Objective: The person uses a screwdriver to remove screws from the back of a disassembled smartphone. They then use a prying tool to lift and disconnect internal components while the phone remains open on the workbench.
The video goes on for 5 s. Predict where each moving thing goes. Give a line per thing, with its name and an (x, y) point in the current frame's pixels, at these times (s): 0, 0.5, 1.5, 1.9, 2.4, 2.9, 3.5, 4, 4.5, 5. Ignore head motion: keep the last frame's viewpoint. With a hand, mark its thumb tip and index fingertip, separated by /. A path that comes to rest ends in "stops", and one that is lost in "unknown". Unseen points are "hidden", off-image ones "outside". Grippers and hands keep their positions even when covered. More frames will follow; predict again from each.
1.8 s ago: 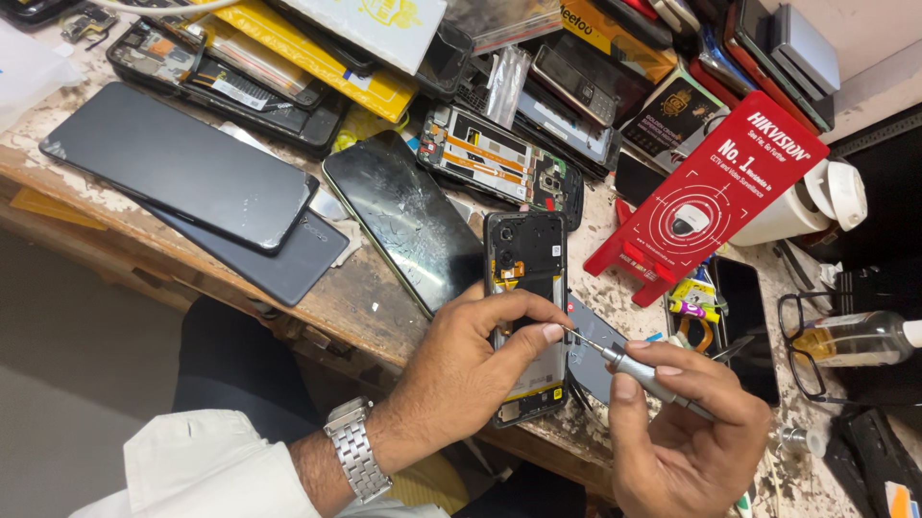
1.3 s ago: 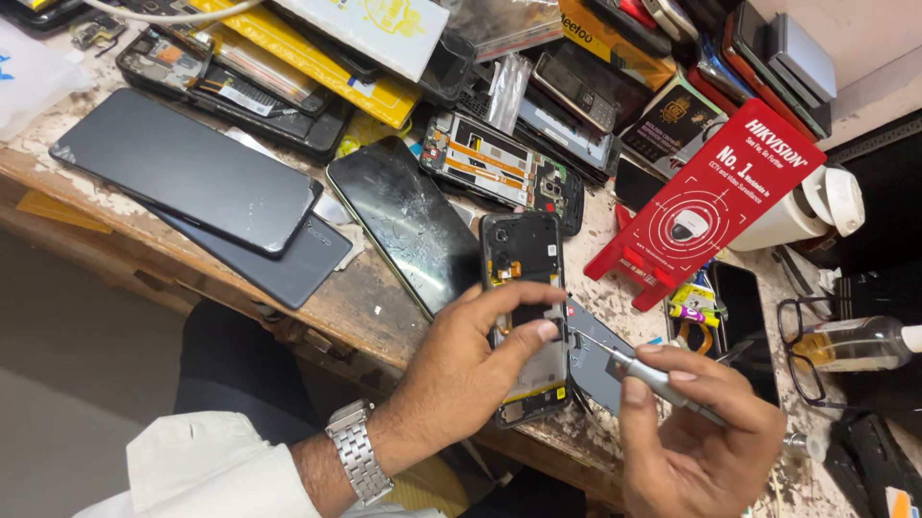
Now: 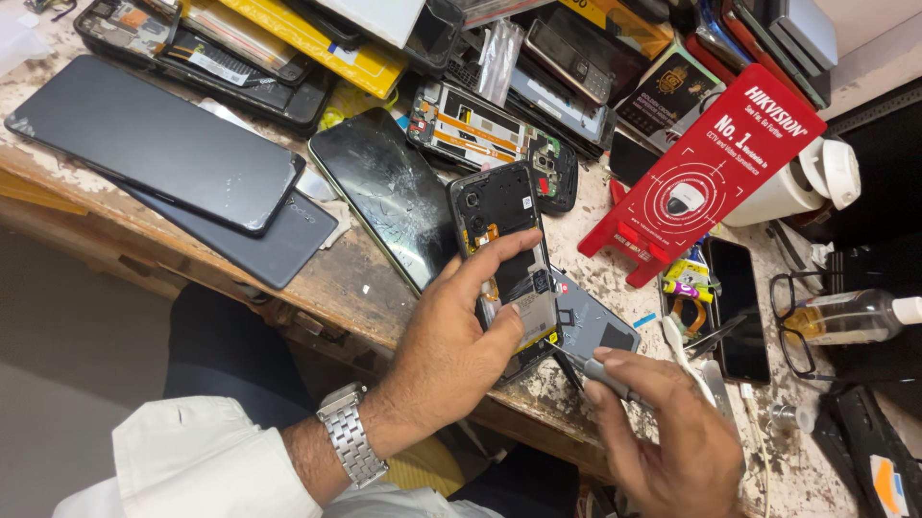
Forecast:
black smartphone with its back removed: (507, 272) (508, 276) (510, 276) (510, 275) (512, 282) (505, 276) (511, 291) (516, 295) stops
silver precision screwdriver: (608, 378) (605, 372) (611, 375) (612, 373) (608, 379) (606, 379) (658, 308) (660, 332) (636, 336) (635, 338)
left hand: (512, 311)/(534, 236) (513, 314)/(533, 239) (516, 318)/(538, 243) (517, 318)/(540, 243) (514, 322)/(540, 244) (510, 321)/(531, 247) (511, 325)/(534, 246) (531, 313)/(548, 286) (546, 310)/(554, 295) (541, 305)/(544, 302)
right hand: (592, 385)/(614, 364) (593, 383)/(609, 339) (614, 379)/(621, 341) (617, 383)/(625, 355) (612, 382)/(618, 355) (585, 391)/(604, 361) (644, 306)/(663, 295) (652, 333)/(691, 318) (625, 339)/(672, 327) (622, 345)/(669, 330)

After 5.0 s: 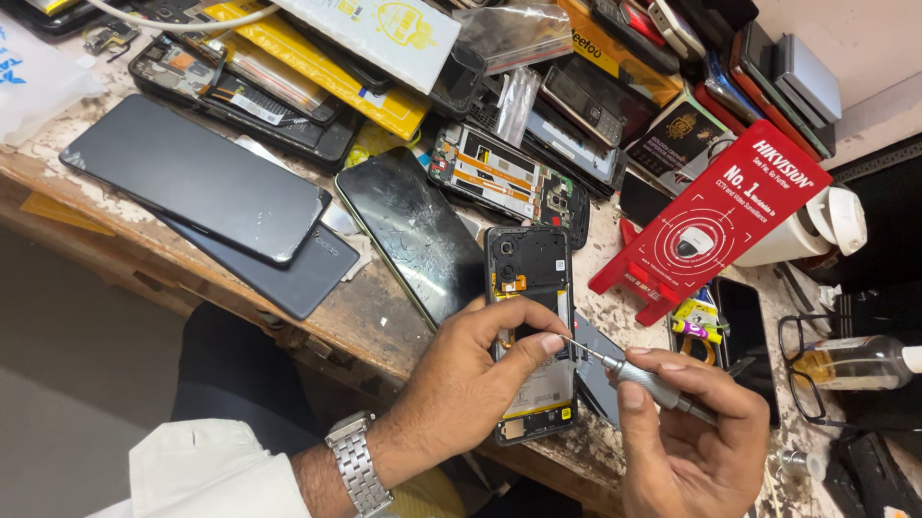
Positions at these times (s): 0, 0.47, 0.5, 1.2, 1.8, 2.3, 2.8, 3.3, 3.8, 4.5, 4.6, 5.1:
black smartphone with its back removed: (530, 332) (530, 332) (530, 333) (530, 333) (531, 337) (532, 337) (520, 310) (518, 312) (522, 318) (518, 315) (521, 320) (524, 321)
silver precision screwdriver: (645, 380) (643, 383) (643, 384) (641, 380) (635, 384) (635, 383) (652, 423) (629, 419) (630, 415) (618, 414) (628, 417) (625, 419)
left hand: (553, 343)/(555, 339) (554, 342)/(559, 335) (554, 341)/(558, 334) (554, 338)/(557, 332) (552, 333)/(558, 334) (553, 331)/(561, 330) (527, 347)/(539, 272) (525, 348)/(539, 277) (531, 354)/(546, 284) stops
right hand: (632, 386)/(679, 373) (628, 386)/(679, 375) (628, 387)/(679, 374) (630, 387)/(683, 376) (621, 388)/(673, 380) (620, 388)/(672, 377) (643, 429)/(682, 418) (624, 428)/(652, 412) (630, 426)/(643, 394) (635, 448)/(630, 426) (633, 423)/(642, 395) (631, 420)/(639, 395)

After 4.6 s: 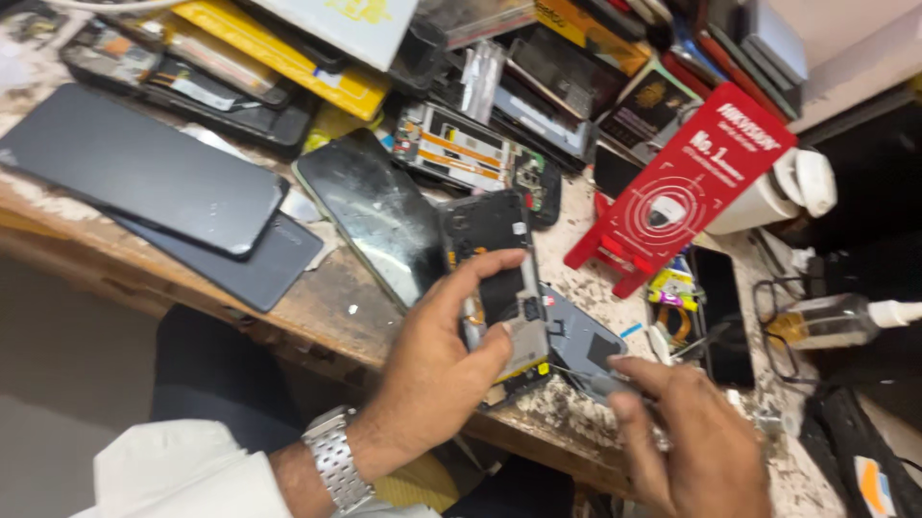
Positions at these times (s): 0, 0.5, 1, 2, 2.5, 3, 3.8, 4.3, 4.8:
black smartphone with its back removed: (496, 298) (499, 299) (494, 297) (501, 307) (506, 309) (507, 310) (487, 278) (478, 265) (480, 267)
silver precision screwdriver: (608, 387) (605, 389) (612, 386) (640, 370) (616, 361) (614, 363) (641, 388) (589, 388) (575, 386)
left hand: (505, 329)/(519, 254) (505, 331)/(521, 256) (499, 334)/(514, 258) (531, 327)/(540, 304) (534, 323)/(537, 313) (532, 328)/(537, 318) (496, 317)/(505, 232) (491, 315)/(496, 225) (490, 317)/(498, 227)
right hand: (613, 392)/(621, 364) (611, 390)/(618, 365) (612, 398)/(620, 388) (636, 376)/(674, 372) (607, 370)/(646, 363) (605, 372)/(645, 365) (633, 392)/(678, 387) (587, 403)/(610, 394) (575, 403)/(596, 396)

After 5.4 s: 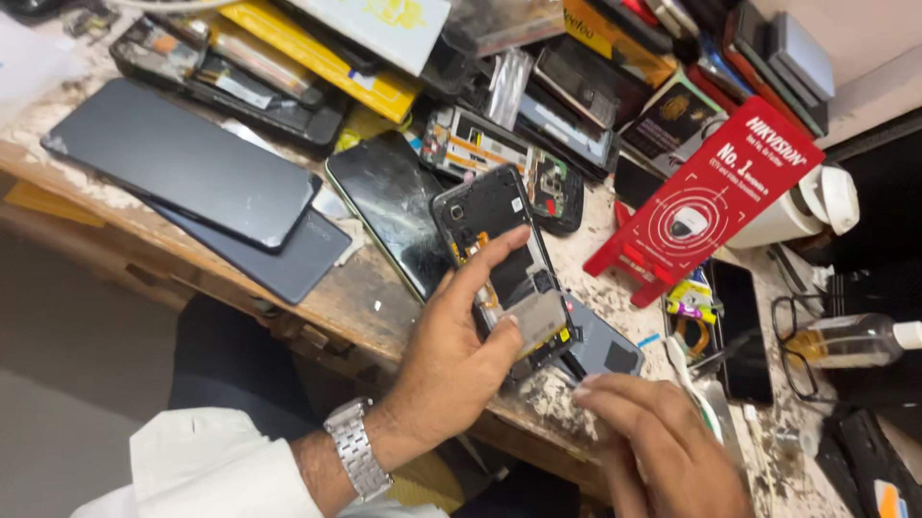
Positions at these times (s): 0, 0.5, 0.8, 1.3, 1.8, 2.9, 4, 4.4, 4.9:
black smartphone with its back removed: (504, 275) (505, 277) (501, 275) (506, 280) (504, 281) (508, 296) (527, 316) (531, 320) (529, 338)
silver precision screwdriver: (582, 387) (592, 394) (579, 393) (591, 403) (575, 404) (665, 376) (629, 377) (640, 378) (682, 339)
left hand: (511, 321)/(524, 233) (513, 324)/(526, 237) (511, 324)/(520, 235) (511, 330)/(526, 241) (512, 327)/(528, 236) (516, 335)/(531, 250) (556, 332)/(563, 326) (558, 338)/(565, 331) (535, 322)/(485, 200)
right hand: (598, 427)/(588, 401) (603, 400)/(612, 376) (584, 419)/(587, 401) (584, 410)/(592, 385) (579, 435)/(580, 418) (651, 373)/(674, 367) (622, 386)/(669, 383) (631, 386)/(679, 381) (665, 345)/(711, 336)

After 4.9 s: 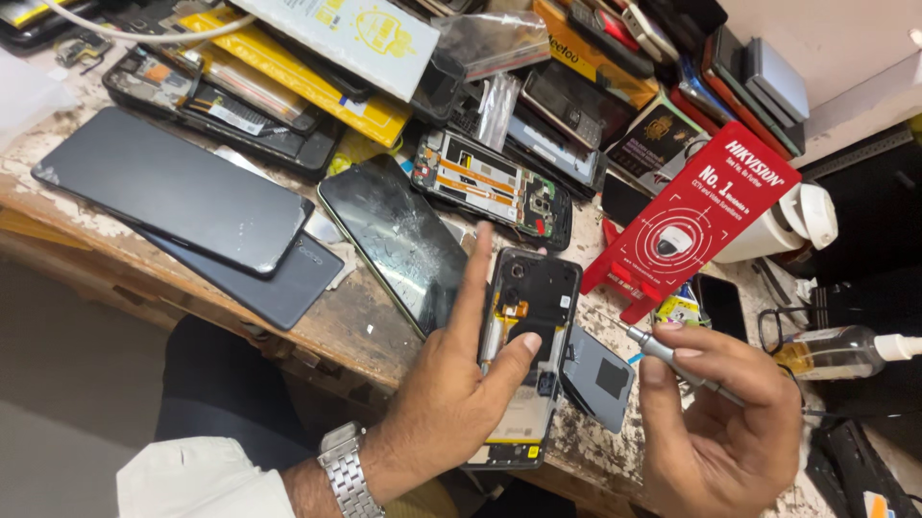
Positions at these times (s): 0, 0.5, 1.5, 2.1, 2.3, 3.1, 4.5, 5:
silver precision screwdriver: (671, 357) (661, 342) (617, 328) (610, 316) (607, 312) (613, 313) (628, 384) (659, 392)
left hand: (527, 341)/(476, 221) (540, 321)/(541, 303) (543, 334)/(527, 332) (547, 326)/(529, 326) (545, 325)/(527, 325) (540, 326)/(519, 331) (519, 322)/(513, 308) (535, 348)/(527, 253)
right hand: (655, 363)/(699, 354) (657, 343)/(680, 328) (612, 356)/(624, 339) (617, 362)/(616, 319) (615, 349)/(608, 307) (613, 334)/(617, 303) (612, 380)/(637, 359) (646, 387)/(685, 370)

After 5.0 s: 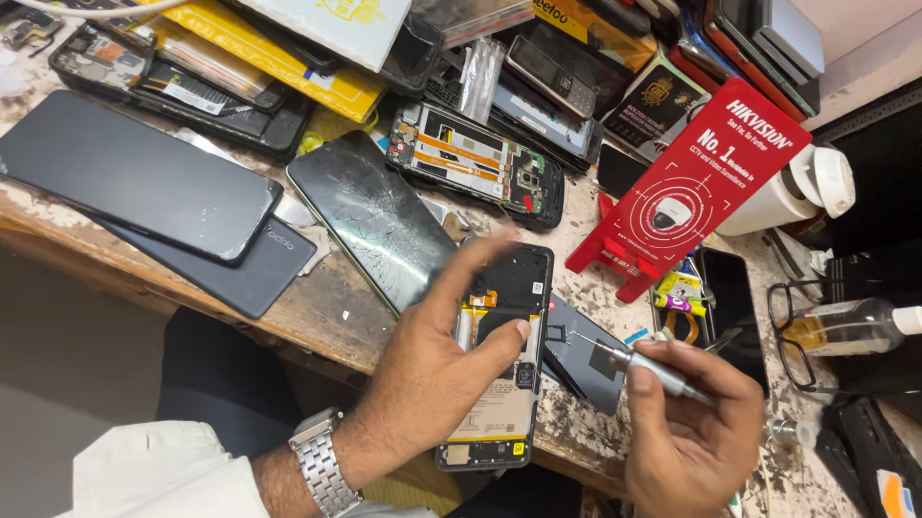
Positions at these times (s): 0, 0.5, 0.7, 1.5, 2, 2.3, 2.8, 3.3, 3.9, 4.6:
silver precision screwdriver: (655, 373) (630, 365) (632, 366) (640, 369) (624, 310) (619, 310) (607, 294) (595, 282) (585, 284) (593, 283)
left hand: (519, 331)/(509, 232) (540, 338)/(539, 331) (540, 337)/(541, 332) (541, 337)/(547, 314) (527, 351)/(486, 209) (527, 352)/(486, 211) (525, 356)/(492, 218) (525, 349)/(490, 211) (522, 356)/(475, 225) (524, 353)/(474, 219)
right hand: (643, 368)/(684, 349) (624, 368)/(672, 348) (622, 366)/(671, 349) (633, 365)/(687, 349) (598, 315)/(641, 287) (591, 313)/(623, 283) (579, 301)/(609, 265) (596, 304)/(594, 261) (575, 318)/(573, 262) (601, 282)/(608, 249)

